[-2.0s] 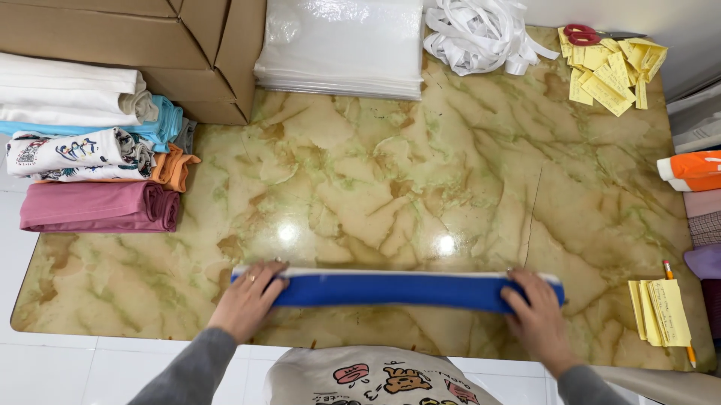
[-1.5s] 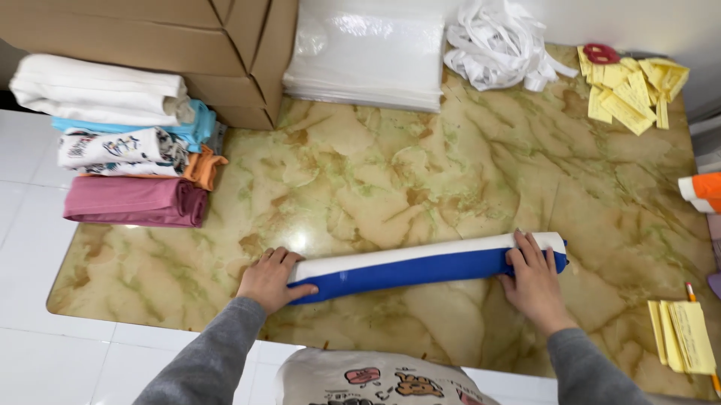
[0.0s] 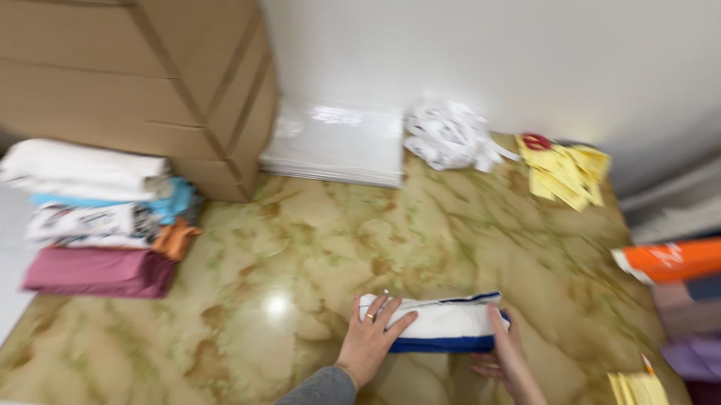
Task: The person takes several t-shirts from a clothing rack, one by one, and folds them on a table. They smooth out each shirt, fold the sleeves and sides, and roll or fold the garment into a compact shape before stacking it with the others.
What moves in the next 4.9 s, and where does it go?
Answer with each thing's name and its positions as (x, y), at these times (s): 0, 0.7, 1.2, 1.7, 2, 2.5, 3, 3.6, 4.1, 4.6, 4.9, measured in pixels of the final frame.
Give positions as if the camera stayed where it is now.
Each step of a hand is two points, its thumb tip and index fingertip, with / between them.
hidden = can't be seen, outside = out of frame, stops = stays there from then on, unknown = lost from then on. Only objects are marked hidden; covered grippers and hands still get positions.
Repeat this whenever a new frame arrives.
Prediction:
blue and white shirt: (434, 323) (216, 331) (180, 330) (52, 221) (95, 223) (62, 231) (68, 251) (201, 285) (213, 288) (204, 286) (211, 287)
folded white garment: (88, 171) (88, 171) (88, 171) (88, 171) (88, 171) (88, 171) (88, 171) (88, 171) (86, 165) (124, 170) (124, 170)
left hand: (382, 334)/(412, 312) (124, 345)/(112, 338) (74, 328)/(62, 322) outside (14, 201)/(4, 200) outside outside (175, 218)/(138, 167) (158, 184)/(148, 176) (98, 194)/(91, 184) (31, 291)/(58, 303)
right hand: (495, 309)/(503, 313) (217, 311)/(251, 300) (172, 316)/(214, 307) (24, 222)/(102, 205) (59, 213)/(125, 217) (40, 237)/(100, 223) (57, 250)/(112, 235) (243, 273)/(251, 260) (247, 277)/(255, 264) (250, 274)/(258, 261) (247, 280)/(259, 259)

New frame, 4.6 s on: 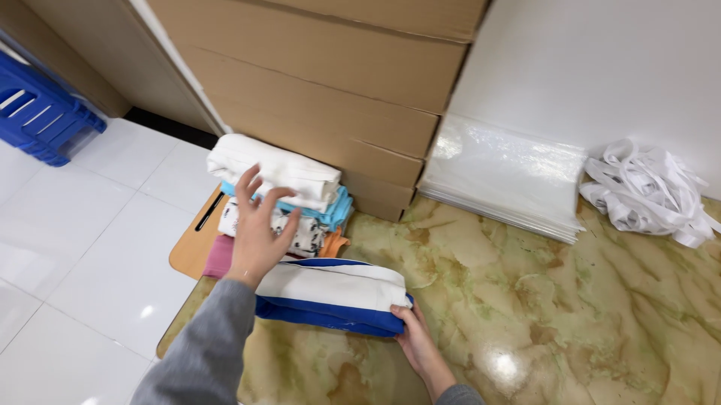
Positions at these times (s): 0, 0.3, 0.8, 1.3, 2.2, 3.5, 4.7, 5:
blue and white shirt: (329, 296) (333, 299) (263, 325) (283, 224) stops
left hand: (297, 213)/(291, 201) (219, 289)/(229, 298) (164, 307)/(183, 310) (212, 197)/(212, 208) (256, 277)/(232, 236) outside unknown
right hand: (394, 308)/(396, 291) (392, 317)/(401, 293) (319, 347)/(343, 298) (313, 223)/(334, 219) (385, 341)/(404, 323) outside unknown

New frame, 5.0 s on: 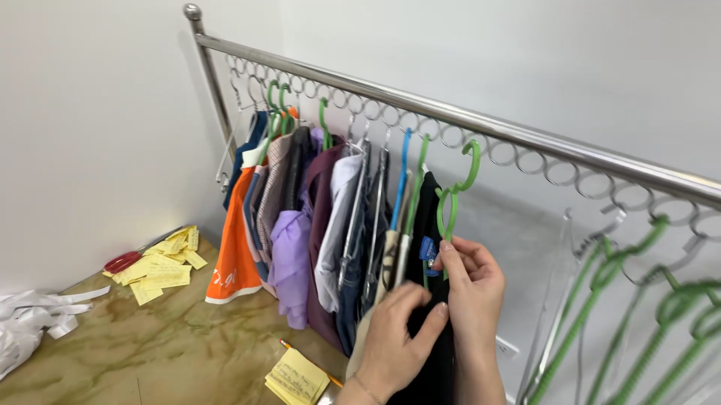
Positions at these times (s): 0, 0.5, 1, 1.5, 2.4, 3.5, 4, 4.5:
black printed t-shirt: (437, 304) outside outside outside outside hidden hidden outside
green plastic hanger: (448, 219) outside (555, 347) (555, 285) hidden hidden hidden hidden
left hand: (443, 310)/(431, 316) outside outside outside outside unknown
right hand: (445, 245)/(446, 243) (453, 362)/(450, 360) (580, 315)/(572, 306) (519, 316)/(539, 300) outside outside outside outside

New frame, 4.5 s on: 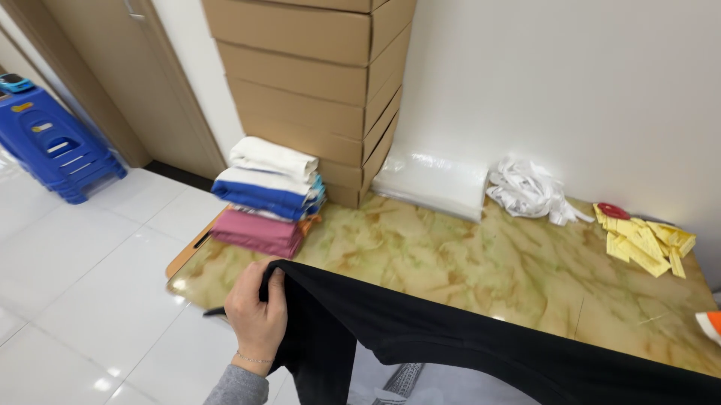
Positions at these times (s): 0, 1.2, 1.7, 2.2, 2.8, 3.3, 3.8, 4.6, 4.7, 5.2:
black printed t-shirt: (451, 366) (448, 297) (445, 324) (448, 334) (456, 337) (452, 324) (451, 322) (445, 335) (447, 340) (443, 346)
left hand: (273, 271)/(281, 267) (377, 231)/(364, 238) (323, 252)/(314, 257) (323, 252)/(310, 260) (427, 295)/(421, 292) (385, 271)/(387, 271) (389, 245)/(379, 239) (387, 266)/(389, 253) (389, 270)/(390, 258) (374, 267)/(380, 264)
right hand: (661, 370)/(665, 363) (559, 312)/(572, 319) (639, 369)/(644, 380) (631, 377)/(637, 390) (630, 367)/(631, 381) (535, 328)/(527, 319) (546, 293)/(553, 295) (538, 328)/(539, 303) (536, 334)/(534, 308) (558, 349)/(549, 340)

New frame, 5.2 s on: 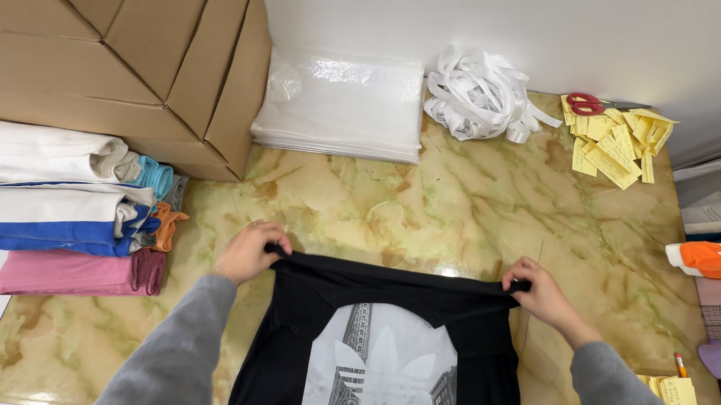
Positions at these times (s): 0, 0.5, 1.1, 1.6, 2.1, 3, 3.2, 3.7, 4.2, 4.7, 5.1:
black printed t-shirt: (383, 335) (386, 339) (381, 357) (379, 370) (375, 386) (375, 392) (372, 385) (371, 398) (362, 381) (361, 391) (370, 385)
left hand: (281, 260)/(287, 255) (300, 272)/(297, 254) (287, 315)/(288, 303) (278, 323)/(287, 312) (282, 347)/(282, 321) (277, 351)/(282, 322) (272, 336)/(273, 317) (277, 369)/(266, 353) (258, 341)/(264, 320) (266, 372)/(265, 335) (271, 354)/(274, 324)
right hand: (511, 296)/(502, 290) (486, 302)/(495, 278) (489, 339)/(490, 331) (501, 354)/(497, 347) (482, 377)/(491, 345) (486, 380)/(494, 350) (488, 363)/(495, 345) (490, 396)/(498, 388) (487, 355)/(488, 336) (473, 404)/(489, 352) (529, 382)/(540, 360)

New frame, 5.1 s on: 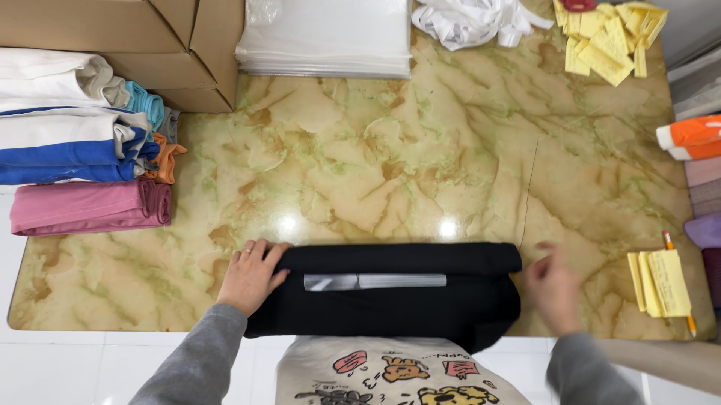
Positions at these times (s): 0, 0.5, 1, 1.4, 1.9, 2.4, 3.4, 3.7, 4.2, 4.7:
black printed t-shirt: (381, 290) (379, 291) (373, 300) (376, 301) (372, 310) (370, 299) (374, 289) (371, 293) (369, 274) (376, 278)
left hand: (285, 271)/(284, 245) (279, 266)/(273, 242) (277, 264)/(277, 249) (274, 276)/(275, 253) (273, 309)/(267, 266) (254, 298)/(254, 288) (246, 293)/(259, 271) (266, 297)/(261, 270) (276, 299)/(270, 279) (287, 305)/(280, 277)
right hand: (526, 271)/(536, 250) (498, 330)/(510, 333) (488, 268)/(484, 242) (476, 267)/(475, 250) (469, 302)/(467, 260) (489, 269)/(474, 230) (493, 249)/(474, 214) (469, 263)/(462, 222) (465, 259)/(463, 236) (458, 267)/(450, 238)

